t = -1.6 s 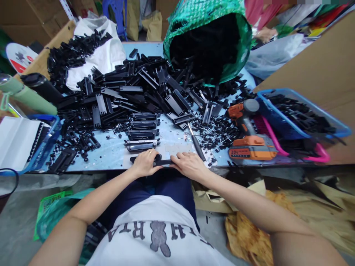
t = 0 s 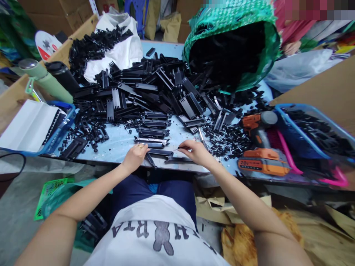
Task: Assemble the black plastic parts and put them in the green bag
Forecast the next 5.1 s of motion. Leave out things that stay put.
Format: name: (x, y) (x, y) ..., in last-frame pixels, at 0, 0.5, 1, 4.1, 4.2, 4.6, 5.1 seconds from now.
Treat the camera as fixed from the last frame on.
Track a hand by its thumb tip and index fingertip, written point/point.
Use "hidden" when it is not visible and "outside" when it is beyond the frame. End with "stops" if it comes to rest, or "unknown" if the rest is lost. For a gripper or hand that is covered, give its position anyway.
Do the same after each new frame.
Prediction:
orange and gray cordless drill: (261, 137) (261, 137) (261, 137) (160, 99) (159, 100) (155, 109) (152, 125)
black plastic assembly: (160, 154) (160, 154) (169, 160) (151, 157) (151, 157) hidden hidden
left hand: (148, 151)/(148, 149) (152, 158)/(154, 149) (166, 158)/(164, 155) (176, 128)/(166, 118) (176, 127)/(166, 118) (172, 143)/(159, 130) (170, 149)/(160, 134)
right hand: (180, 149)/(180, 149) (171, 154)/(170, 155) (177, 165)/(186, 162) (155, 111)/(156, 111) (155, 113)/(156, 113) (151, 121)/(152, 120) (148, 137)/(150, 135)

